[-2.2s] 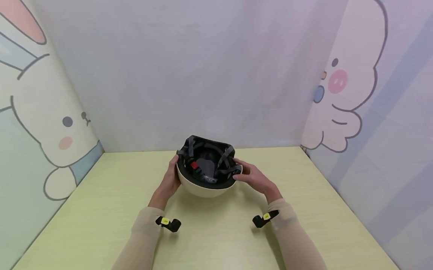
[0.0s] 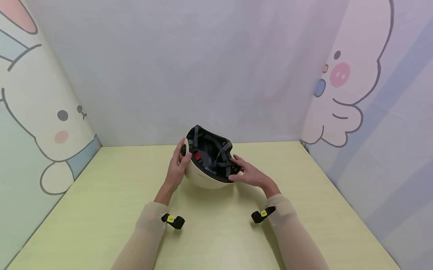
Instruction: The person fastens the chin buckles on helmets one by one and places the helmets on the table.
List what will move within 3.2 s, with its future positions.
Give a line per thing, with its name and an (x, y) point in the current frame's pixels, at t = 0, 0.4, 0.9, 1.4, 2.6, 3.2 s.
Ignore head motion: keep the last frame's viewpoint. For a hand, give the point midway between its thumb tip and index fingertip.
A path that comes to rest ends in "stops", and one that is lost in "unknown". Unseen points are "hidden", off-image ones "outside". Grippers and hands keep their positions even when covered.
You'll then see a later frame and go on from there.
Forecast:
right hand: (230, 167) (226, 171) (212, 185) (213, 184) (212, 172) (215, 167)

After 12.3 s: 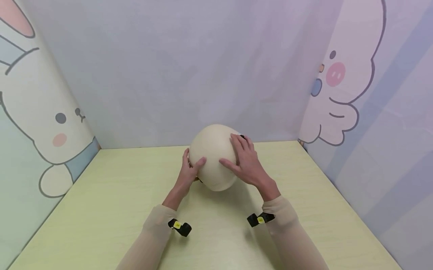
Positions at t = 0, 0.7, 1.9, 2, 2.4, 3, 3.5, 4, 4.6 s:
cream helmet with black lining: (217, 157) (218, 158) (218, 161) (218, 161) (218, 162) (217, 164) (217, 166) stops

